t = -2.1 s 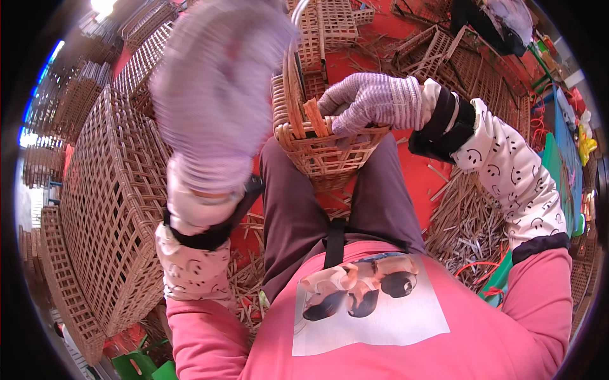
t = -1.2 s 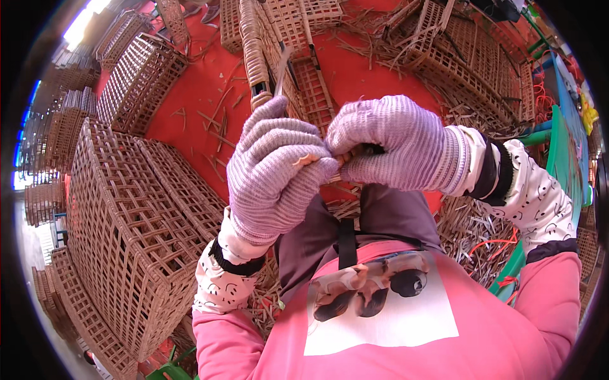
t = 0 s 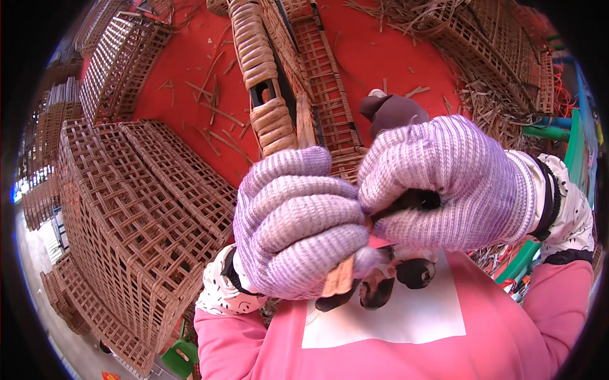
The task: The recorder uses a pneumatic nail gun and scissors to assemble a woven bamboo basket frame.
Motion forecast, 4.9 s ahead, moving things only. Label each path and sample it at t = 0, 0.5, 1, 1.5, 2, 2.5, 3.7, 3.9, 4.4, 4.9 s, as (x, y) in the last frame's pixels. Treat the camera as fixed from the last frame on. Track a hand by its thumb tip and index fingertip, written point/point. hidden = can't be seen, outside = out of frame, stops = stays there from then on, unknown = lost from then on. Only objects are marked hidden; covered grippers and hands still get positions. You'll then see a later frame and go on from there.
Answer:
woven bamboo basket frame: (295, 104) (298, 107) (296, 108) (307, 87) (346, 20) (405, 106) (391, 151) (384, 153) (375, 160) (376, 162)
grey pneumatic nail gun: hidden hidden hidden hidden (562, 274) hidden (555, 236) (496, 224) (468, 217) (466, 221)
short bamboo strip: (339, 275) (294, 241) (305, 233) (314, 147) (271, 86) (370, 67) (392, 54) (386, 50) stops
left hand: (375, 251)/(362, 233) (352, 229)/(339, 215) (366, 233)/(344, 217) (339, 160)/(346, 142) (283, 106)/(280, 79) (383, 89)/(369, 88) (405, 74)/(386, 73) (402, 75)/(381, 73) (405, 76)/(383, 66) (407, 77)/(384, 66)
right hand: (387, 231)/(375, 205) (370, 234)/(338, 205) (385, 223)/(370, 191) (354, 218)/(361, 183) (353, 186)/(367, 147) (559, 201)/(564, 196) (516, 262)/(516, 257) (468, 247)/(469, 241) (438, 240)/(440, 232) (433, 239)/(435, 228)

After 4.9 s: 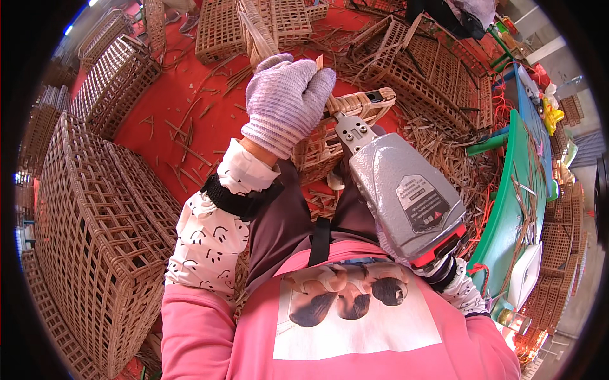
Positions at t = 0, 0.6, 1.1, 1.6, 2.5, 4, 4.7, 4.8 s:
woven bamboo basket frame: (316, 141) (319, 141) (330, 138) (330, 122) (337, 119) (335, 136) (228, 109) (229, 110)
grey pneumatic nail gun: (404, 190) (398, 190) (521, 191) (521, 208) stops
short bamboo strip: (319, 64) (321, 62) (320, 86) hidden hidden hidden hidden hidden
long bamboo strip: hidden hidden hidden hidden (277, 53) (368, 44) (287, 87) (267, 90)
left hand: (330, 78)/(317, 75) (332, 72)/(321, 73) (326, 115)/(317, 100) (279, 127)/(308, 106) (336, 165)/(343, 155) (333, 120)/(343, 97) (294, 181)/(283, 119) (290, 183)/(282, 120)
right hand: (380, 219)/(381, 210) (380, 218)/(380, 206) (508, 198)/(517, 189) (524, 212)/(522, 214) (501, 238)/(514, 222) (497, 236)/(512, 222) (272, 192)/(251, 172) (269, 171)/(252, 158)

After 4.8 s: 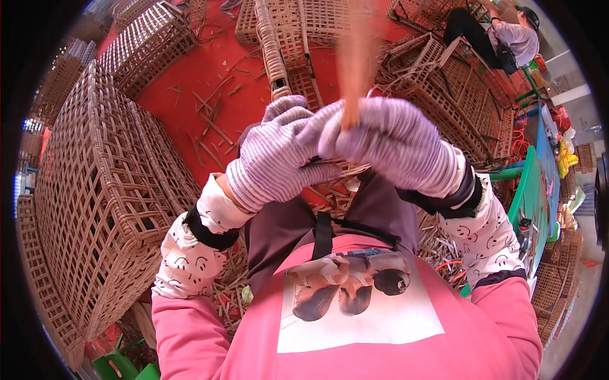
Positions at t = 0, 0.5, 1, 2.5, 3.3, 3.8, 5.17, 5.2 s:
woven bamboo basket frame: (295, 85) (330, 151) (353, 149) (339, 176) (332, 155) (333, 161) (337, 157) (337, 157)
long bamboo strip: (354, 76) (380, 47) (359, 28) hidden hidden hidden (375, 268) (378, 270)
left hand: (338, 170)/(346, 108) (357, 168)/(348, 131) (371, 164)/(358, 123) (341, 140)/(341, 128) (320, 190)/(317, 179) (327, 180)/(325, 161) (375, 289)/(385, 266) (379, 299)/(392, 278)
right hand: (340, 149)/(322, 134) (426, 62)/(436, 114) (380, 17)/(396, 71) (350, 148)/(351, 126) (357, 145)/(347, 128) (358, 149)/(338, 130) (358, 150)/(354, 128) (357, 150)/(354, 127)

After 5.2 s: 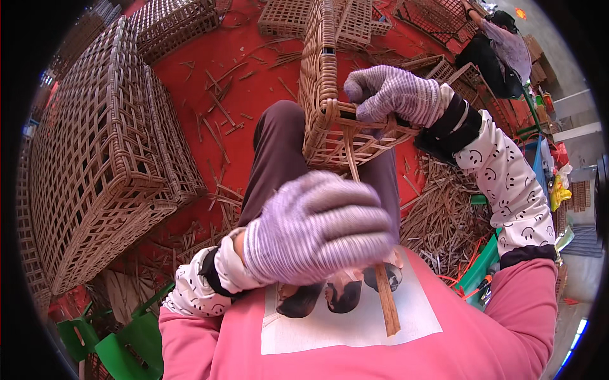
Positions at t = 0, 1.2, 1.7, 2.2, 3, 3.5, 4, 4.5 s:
woven bamboo basket frame: (338, 123) (338, 120) (347, 122) (344, 136) (336, 123) (329, 119) (333, 119) (336, 122)
long bamboo strip: (369, 228) (340, 142) (342, 164) (386, 61) hidden hidden (335, 183) (334, 141)
left hand: (368, 262)/(383, 236) (336, 148)/(340, 142) (341, 132)/(330, 120) (378, 10)/(371, 2) (334, 8)/(333, 4) (334, 162)/(323, 134) (316, 162)/(319, 142) (334, 155)/(341, 158)
right hand: (358, 118)/(358, 100) (357, 119)/(354, 99) (357, 121)/(355, 102) (348, 121)/(330, 104) (353, 119)/(346, 94) (345, 116)/(334, 106) stops

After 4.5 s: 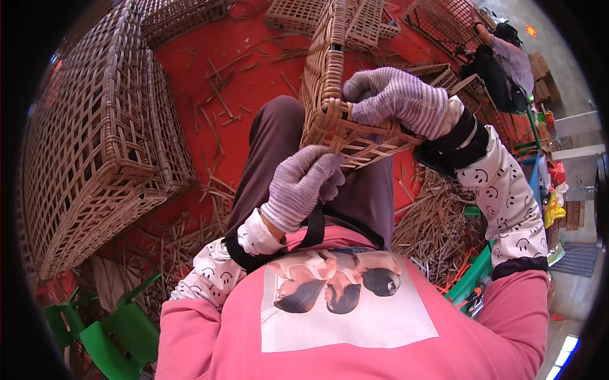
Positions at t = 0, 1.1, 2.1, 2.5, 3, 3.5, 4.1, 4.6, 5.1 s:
woven bamboo basket frame: (341, 123) (341, 115) (354, 137) (354, 137) (349, 127) (339, 126) (339, 124) (346, 120) (336, 117)
long bamboo strip: (336, 142) hidden (370, 65) (356, 77) (356, 83) hidden hidden (341, 143) (339, 164)
left hand: (335, 158)/(341, 161) (347, 140)/(347, 132) (358, 106)/(360, 88) (334, 75)/(347, 61) (393, 18)/(393, 31) (347, 2)/(347, 13) (330, 160)/(328, 138) (343, 160)/(339, 180) (347, 178)/(342, 197)
right hand: (353, 115)/(343, 107) (365, 122)/(345, 107) (356, 118)/(339, 104) (352, 116)/(338, 110) (364, 119)/(365, 102) (355, 119)/(350, 94) (355, 120)/(337, 112) (365, 127)/(347, 108) (347, 159)/(347, 135)

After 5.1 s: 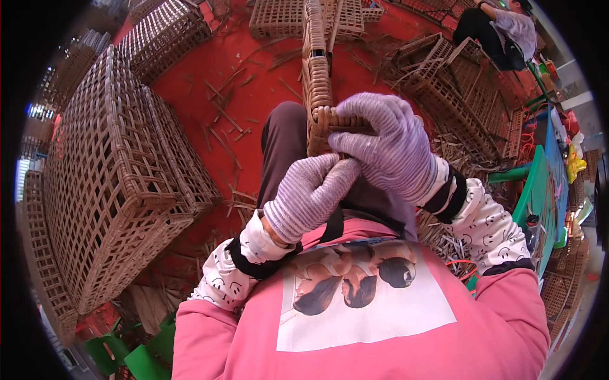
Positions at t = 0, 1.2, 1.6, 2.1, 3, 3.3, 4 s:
woven bamboo basket frame: (325, 114) (418, 105) (409, 107) (404, 107) (407, 105) (404, 104) (374, 105)
long bamboo strip: (341, 157) (400, 132) (395, 130) (387, 154) (376, 121) (384, 117) (405, 85)
left hand: (350, 170)/(350, 189) (407, 96)/(408, 92) (388, 91)/(393, 88) (385, 91)/(388, 88) (389, 92)/(389, 90) (386, 95)/(391, 91) (385, 73)/(381, 85)
right hand: (346, 151)/(339, 128) (413, 139)/(400, 133) (408, 143)/(397, 132) (386, 155)/(384, 142) (382, 120)/(372, 121) (383, 122)/(374, 122) (414, 97)/(418, 87)

